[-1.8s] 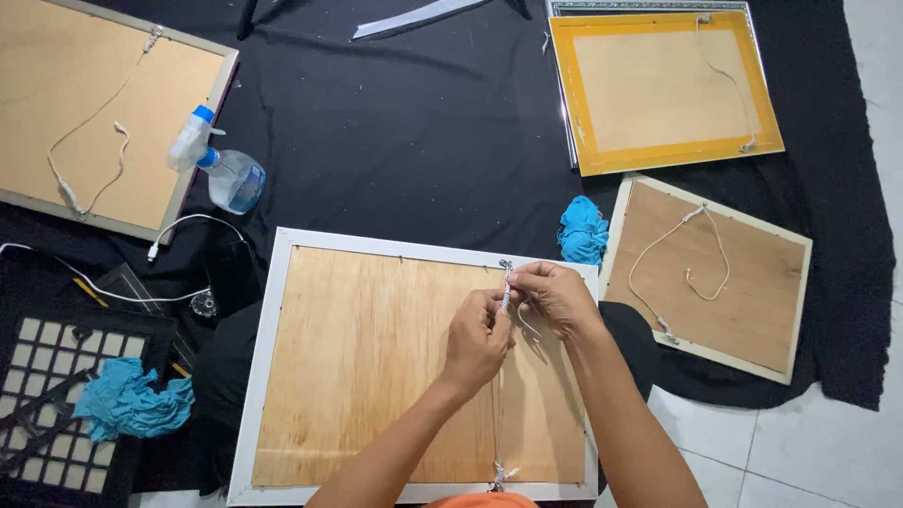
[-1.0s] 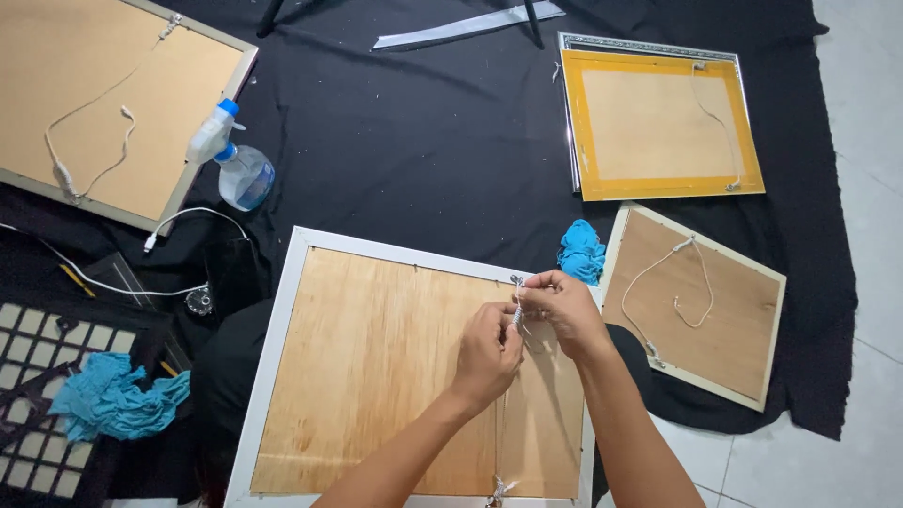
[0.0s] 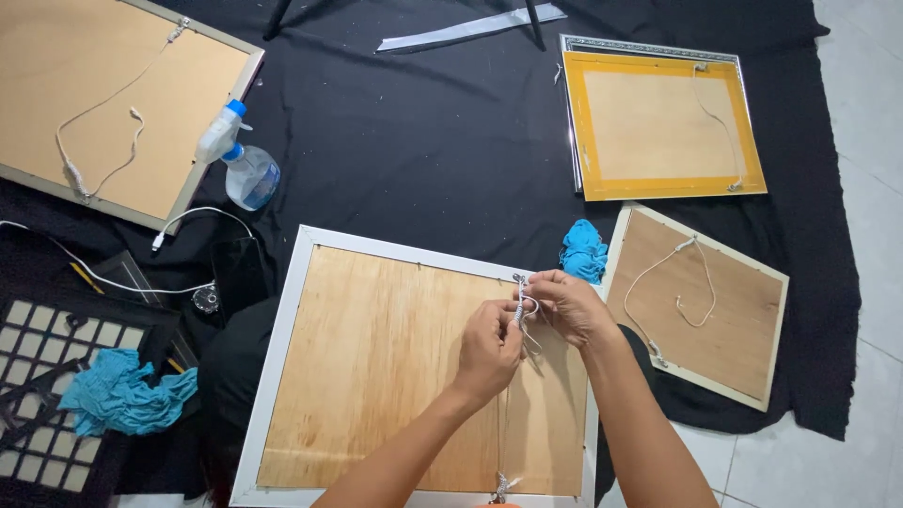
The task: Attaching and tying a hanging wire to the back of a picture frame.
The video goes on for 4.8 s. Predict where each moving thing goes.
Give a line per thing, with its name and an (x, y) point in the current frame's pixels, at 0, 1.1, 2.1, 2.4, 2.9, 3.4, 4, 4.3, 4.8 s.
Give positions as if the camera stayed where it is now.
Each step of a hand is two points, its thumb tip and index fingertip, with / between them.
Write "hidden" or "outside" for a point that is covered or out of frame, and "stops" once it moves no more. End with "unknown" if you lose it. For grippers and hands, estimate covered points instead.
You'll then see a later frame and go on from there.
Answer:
right hand: (522, 289)/(531, 277) (531, 298)/(524, 288) (544, 301)/(531, 291) (525, 302)/(522, 290) (517, 301)/(519, 292) (516, 303)/(517, 296) (516, 303)/(515, 299) (553, 316)/(545, 321) (650, 351)/(655, 364)

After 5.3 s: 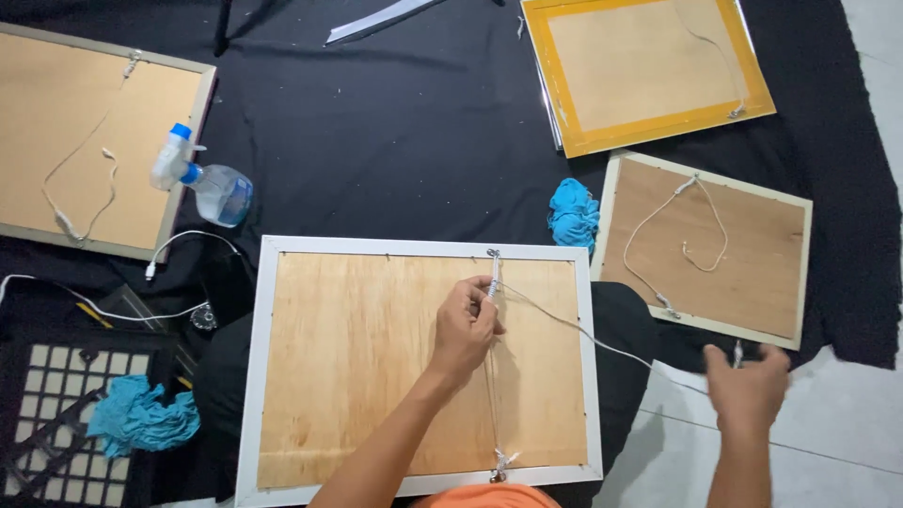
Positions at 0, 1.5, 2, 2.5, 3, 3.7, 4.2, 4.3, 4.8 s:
black tulip picture frame with white-edged wooden back: (423, 364) (423, 364) (423, 364) (431, 358) (428, 349) (426, 349) (425, 342) (424, 343) (447, 335)
white hanging cord: (502, 292) (492, 317) (495, 319) (476, 300) (472, 292) (461, 310) (458, 301) (457, 301) (486, 293)
left hand: (493, 303)/(491, 310) (490, 336)/(503, 329) (488, 373)/(498, 370) (266, 362)/(248, 347) (263, 365)/(232, 348) (268, 326)/(251, 318) (264, 325)/(252, 323) (264, 326)/(252, 325) (282, 338)/(276, 311)
right hand: (714, 350)/(765, 355) (495, 306)/(493, 320) (508, 268)/(504, 280) (618, 337)/(617, 347) (590, 357)/(595, 367) (580, 379)/(588, 394) (579, 361)/(579, 386) (579, 361)/(583, 390) (610, 358)/(612, 352)

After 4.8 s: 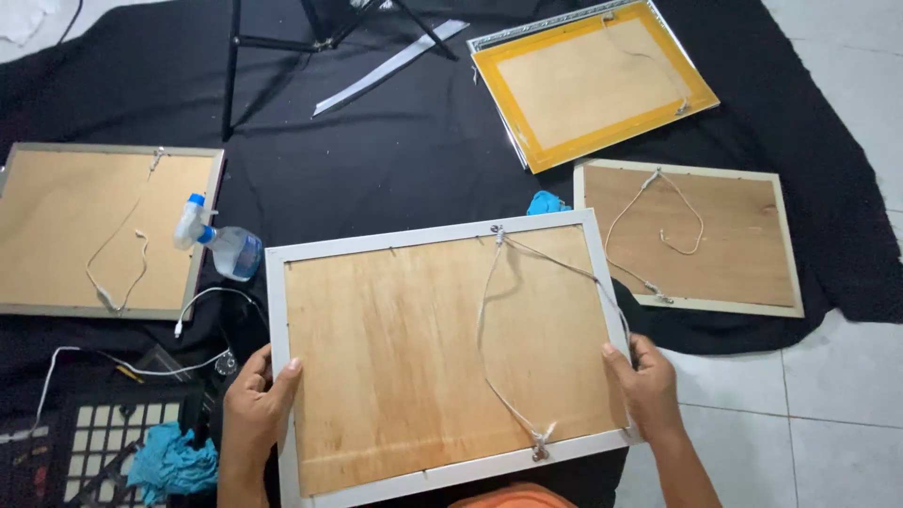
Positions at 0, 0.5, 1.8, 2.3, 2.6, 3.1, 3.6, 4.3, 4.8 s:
black tulip picture frame with white-edged wooden back: (451, 353) (497, 343) (512, 335) (516, 344) (513, 339) (530, 312) (536, 224) (533, 347) (587, 328)
white hanging cord: (483, 308) (526, 315) (540, 314) (543, 314) (541, 315) (597, 279) hidden hidden (621, 262)
left hand: (295, 369)/(289, 346) (357, 327)/(352, 306) (357, 317)/(378, 300) (366, 358)/(381, 308) (365, 342)/(384, 308) (363, 334)/(379, 306) (337, 237)/(336, 245) (374, 314)/(389, 322) (300, 361)/(336, 332)
right hand: (609, 351)/(612, 346) (647, 382)/(664, 348) (654, 362)/(630, 338) (647, 372)/(635, 336) (650, 370)/(639, 336) (679, 315)/(656, 301) (726, 245)/(718, 227) (683, 311)/(667, 314) (753, 285)/(771, 281)

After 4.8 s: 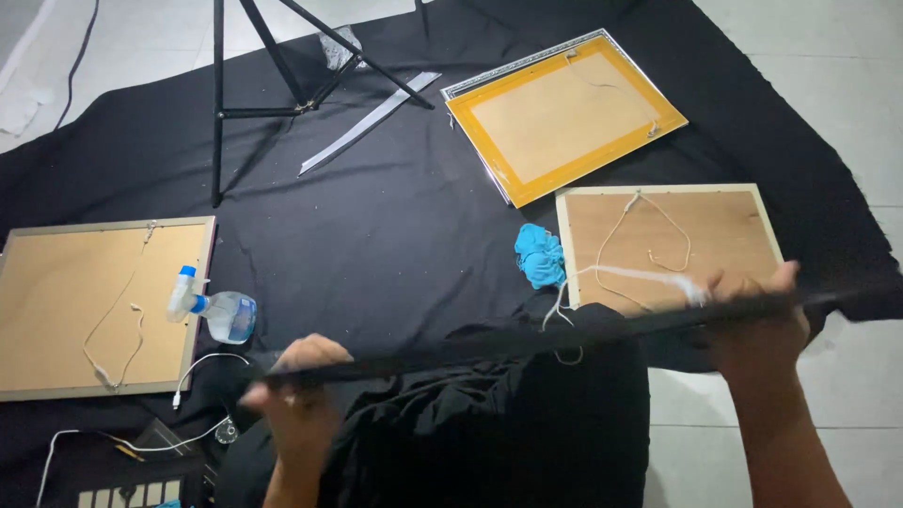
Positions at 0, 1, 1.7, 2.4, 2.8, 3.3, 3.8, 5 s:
black tulip picture frame with white-edged wooden back: (564, 339) (506, 378) (503, 381) (512, 371) (510, 370) (507, 375) (496, 365) (495, 371)
white hanging cord: (593, 272) (537, 365) (530, 370) (532, 372) (534, 370) (537, 370) (530, 360) (529, 364)
left hand: (293, 396)/(327, 364) (383, 398)/(370, 357) (386, 383)/(371, 365) (383, 367)/(355, 336) (385, 367)/(361, 333) (386, 370)/(371, 348) (385, 368)/(370, 349) (407, 375)/(375, 339)
right hand: (723, 282)/(739, 278) (643, 382)/(650, 341) (617, 358)/(642, 337) (630, 367)/(647, 337) (631, 366)/(646, 331) (648, 365)/(649, 334) (658, 412)/(669, 385) (671, 421)/(654, 410)

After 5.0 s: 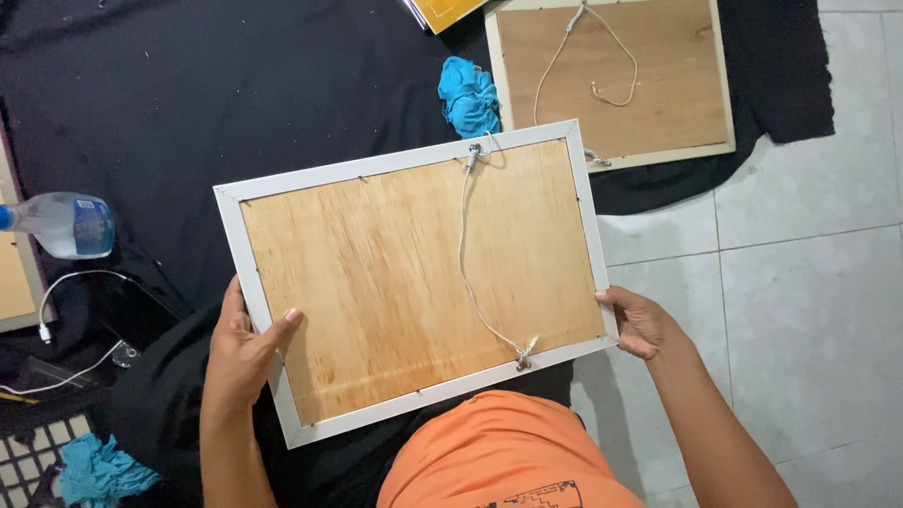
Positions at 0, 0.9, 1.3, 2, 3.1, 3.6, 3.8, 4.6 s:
black tulip picture frame with white-edged wooden back: (422, 278) (417, 270) (413, 268) (413, 264) (433, 284) (428, 277) (431, 275) (443, 278)
left hand: (307, 309)/(255, 264) (565, 364)/(566, 291) (557, 331)/(567, 284) (561, 344)/(571, 285) (244, 264)/(271, 260) (249, 261)/(263, 259) (252, 259)/(265, 253) (236, 254)/(219, 216)
right hand: (603, 300)/(587, 289) (593, 296)/(586, 290) (601, 291)/(580, 284) (598, 283)/(587, 282) (360, 339)/(351, 271) (307, 368)/(292, 285) (309, 367)/(293, 284) (614, 247)/(624, 221)

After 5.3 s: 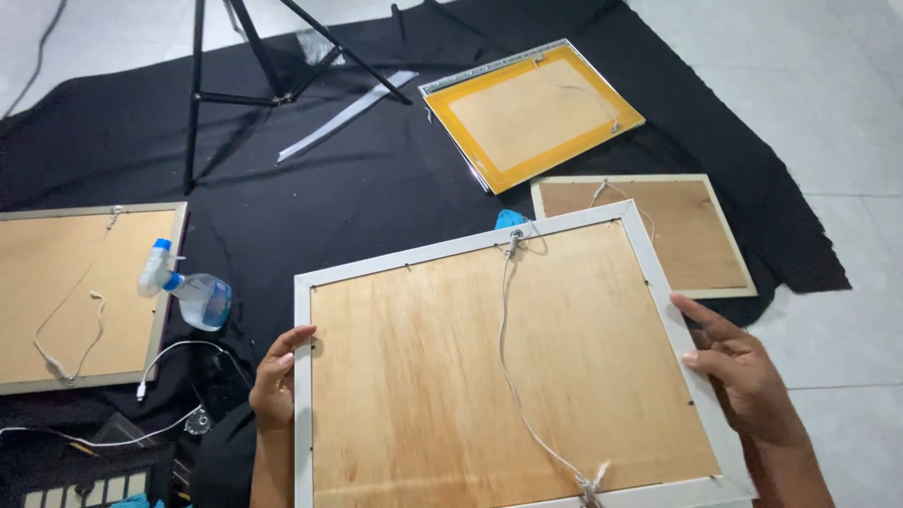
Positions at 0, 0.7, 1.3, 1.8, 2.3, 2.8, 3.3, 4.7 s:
black tulip picture frame with white-edged wooden back: (501, 370) (502, 283) (500, 246) (467, 259) (431, 231) (436, 256) (658, 207) (557, 108)
white hanging cord: (502, 360) (481, 258) hidden hidden hidden hidden hidden hidden
left hand: (286, 362)/(311, 330) (268, 337)/(310, 332) (310, 337)/(320, 371) (290, 339)/(320, 337) (278, 331)/(313, 322) (290, 330)/(330, 325) (398, 360)/(363, 324) (366, 357)/(374, 332)
right hand: (693, 367)/(668, 306) (678, 240)/(685, 231) (707, 174)/(693, 181) (671, 183)/(638, 169) (504, 371)/(487, 363) (487, 305)/(478, 290) (726, 293)/(725, 255) (594, 130)/(588, 126)

